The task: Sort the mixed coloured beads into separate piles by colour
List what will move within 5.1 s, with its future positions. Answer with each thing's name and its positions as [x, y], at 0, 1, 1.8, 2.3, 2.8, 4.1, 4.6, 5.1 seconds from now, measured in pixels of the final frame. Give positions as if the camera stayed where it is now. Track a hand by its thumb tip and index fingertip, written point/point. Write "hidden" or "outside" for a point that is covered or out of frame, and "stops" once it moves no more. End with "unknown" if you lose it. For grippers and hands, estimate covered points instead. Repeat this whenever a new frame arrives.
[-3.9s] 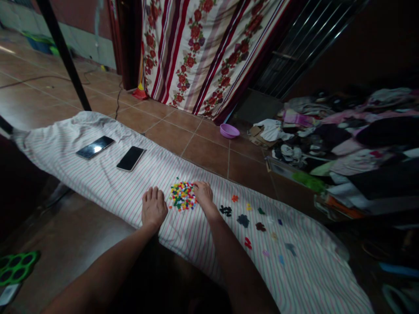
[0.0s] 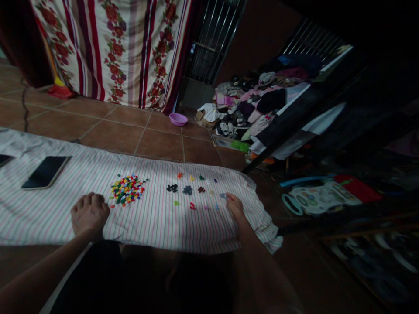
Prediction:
grey bead: hidden hidden hidden [124, 175] [137, 181] hidden [228, 200] [227, 197]
right hand: [226, 201]/[224, 195] [206, 182]/[204, 177] [130, 177]/[124, 177] [126, 177]/[122, 177] [139, 184]/[137, 182] unknown

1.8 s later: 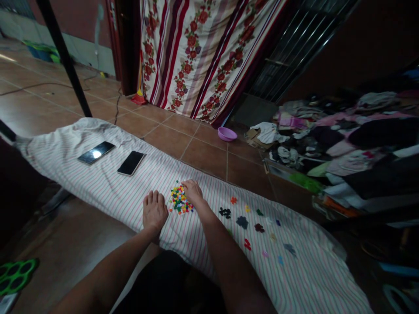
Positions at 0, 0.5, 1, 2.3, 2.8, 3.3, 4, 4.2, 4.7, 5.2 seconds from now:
grey bead: hidden [182, 184] [194, 195] hidden [298, 260] [296, 255] hidden hidden hidden hidden
right hand: [185, 187]/[180, 185] [183, 187]/[180, 185] [195, 198]/[194, 195] unknown

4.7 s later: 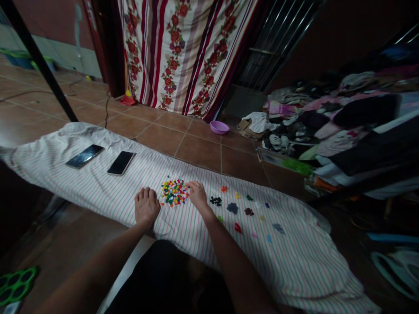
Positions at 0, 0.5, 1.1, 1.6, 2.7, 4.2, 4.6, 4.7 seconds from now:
beige bead: hidden hidden hidden hidden [186, 200] [262, 219] stops
right hand: [192, 190]/[184, 187] [182, 189]/[174, 184] [181, 190]/[175, 188] [173, 189]/[172, 188] [187, 205]/[183, 202] [266, 227]/[259, 220] [263, 224]/[259, 219] [263, 223]/[259, 217]

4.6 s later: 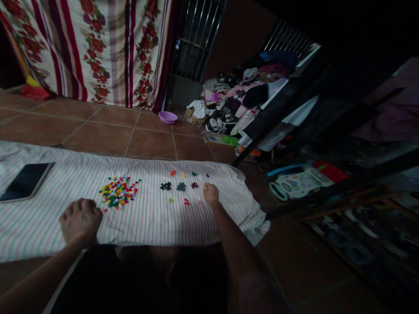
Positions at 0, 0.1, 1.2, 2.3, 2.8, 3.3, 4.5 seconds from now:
right hand: [206, 189]/[203, 187] [206, 189]/[204, 186] [206, 184]/[203, 181] [132, 198]/[130, 196] [134, 199]/[132, 197] [133, 200]/[130, 197] [139, 198]/[136, 195]

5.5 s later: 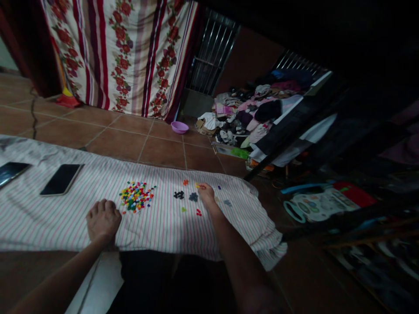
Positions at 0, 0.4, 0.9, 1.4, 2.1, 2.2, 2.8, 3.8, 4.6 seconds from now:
right hand: [199, 189]/[196, 186] [202, 188]/[198, 184] [197, 189]/[196, 185] [198, 188]/[196, 183] [198, 187]/[195, 184] [198, 187]/[196, 183] [171, 187]/[167, 185] [153, 199]/[150, 196] [152, 197]/[150, 196]

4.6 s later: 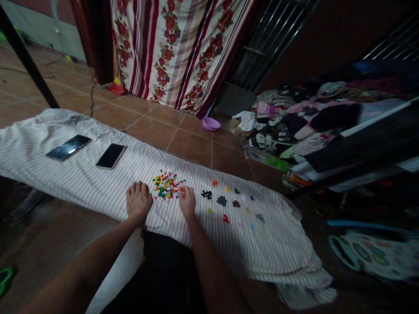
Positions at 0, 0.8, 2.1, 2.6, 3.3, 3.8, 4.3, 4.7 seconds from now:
orange bead: [180, 189] [182, 189] [188, 208] [197, 212] [220, 192] [220, 185] [218, 183] hidden
right hand: [181, 191]/[180, 188] [184, 191]/[180, 189] [190, 209]/[188, 206] [197, 214]/[196, 211] [222, 194]/[218, 192] [222, 187]/[218, 186] [220, 186]/[217, 184] [213, 182]/[209, 180]

